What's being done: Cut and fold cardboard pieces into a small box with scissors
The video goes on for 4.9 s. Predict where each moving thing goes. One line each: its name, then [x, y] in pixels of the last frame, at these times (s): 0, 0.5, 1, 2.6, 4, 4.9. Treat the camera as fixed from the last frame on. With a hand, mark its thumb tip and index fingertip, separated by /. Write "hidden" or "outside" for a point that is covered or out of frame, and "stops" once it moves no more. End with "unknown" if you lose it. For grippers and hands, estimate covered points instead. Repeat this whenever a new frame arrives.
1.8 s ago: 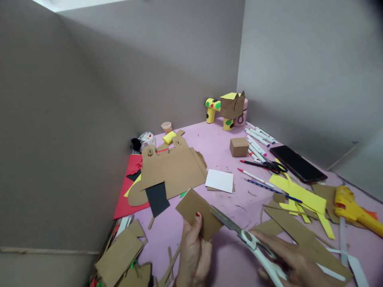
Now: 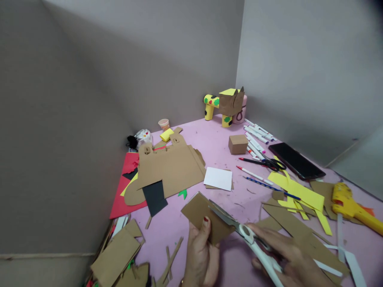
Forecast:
white-handled scissors: [244, 231] [242, 230] [243, 227] hidden [247, 235] [244, 216]
brown cardboard rectangle: [206, 218] [205, 216] [205, 217] [202, 215] [213, 223] [196, 209]
left hand: [205, 216]/[191, 199] [204, 216]/[190, 200] [208, 217]/[189, 199] [202, 212]/[191, 200] [214, 217]/[198, 205] [198, 210]/[186, 199]

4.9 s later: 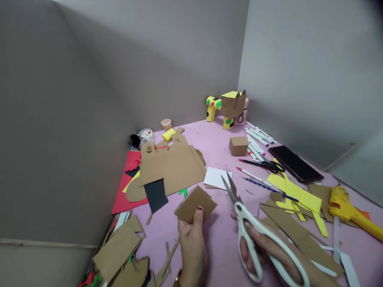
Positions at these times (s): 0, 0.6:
white-handled scissors: [242, 214] [229, 225]
brown cardboard rectangle: [196, 206] [200, 198]
left hand: [198, 207]/[187, 196] [205, 201]/[202, 194]
right hand: [249, 228]/[231, 217] [233, 232]/[223, 230]

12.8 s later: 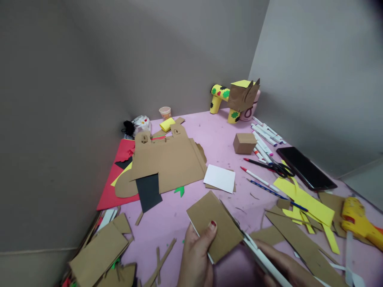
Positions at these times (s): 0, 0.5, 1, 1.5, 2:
white-handled scissors: hidden hidden [253, 238] [255, 212] [276, 210]
brown cardboard rectangle: [215, 226] [219, 228] [230, 236] [220, 228] [238, 227]
left hand: [216, 222]/[205, 204] [220, 225]/[209, 206] [230, 233]/[225, 216] [223, 226]/[214, 207] [195, 210]/[192, 199]

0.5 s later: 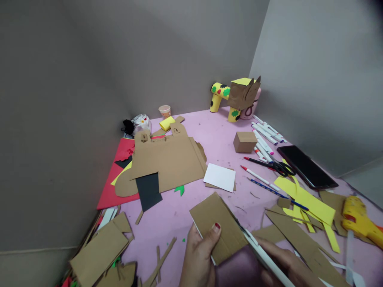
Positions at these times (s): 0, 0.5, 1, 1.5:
white-handled scissors: hidden [253, 237] [254, 211] [275, 209]
brown cardboard rectangle: [218, 227] [229, 235] [220, 227] [238, 226]
left hand: [219, 224]/[208, 205] [229, 232]/[224, 215] [223, 225]/[213, 206] [194, 209]/[191, 198]

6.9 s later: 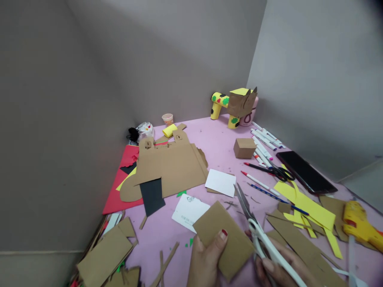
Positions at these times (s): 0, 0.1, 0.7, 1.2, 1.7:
white-handled scissors: hidden [254, 223] [264, 220] [256, 229] [256, 218]
brown cardboard rectangle: [223, 238] [223, 238] [242, 257] [244, 286] [244, 286]
white printed card: [190, 213] [190, 213] [190, 213] [193, 218] [221, 239]
left hand: [226, 231]/[223, 225] [224, 229]/[220, 221] [242, 247]/[238, 227] [194, 216]/[179, 198] [210, 224]/[206, 224]

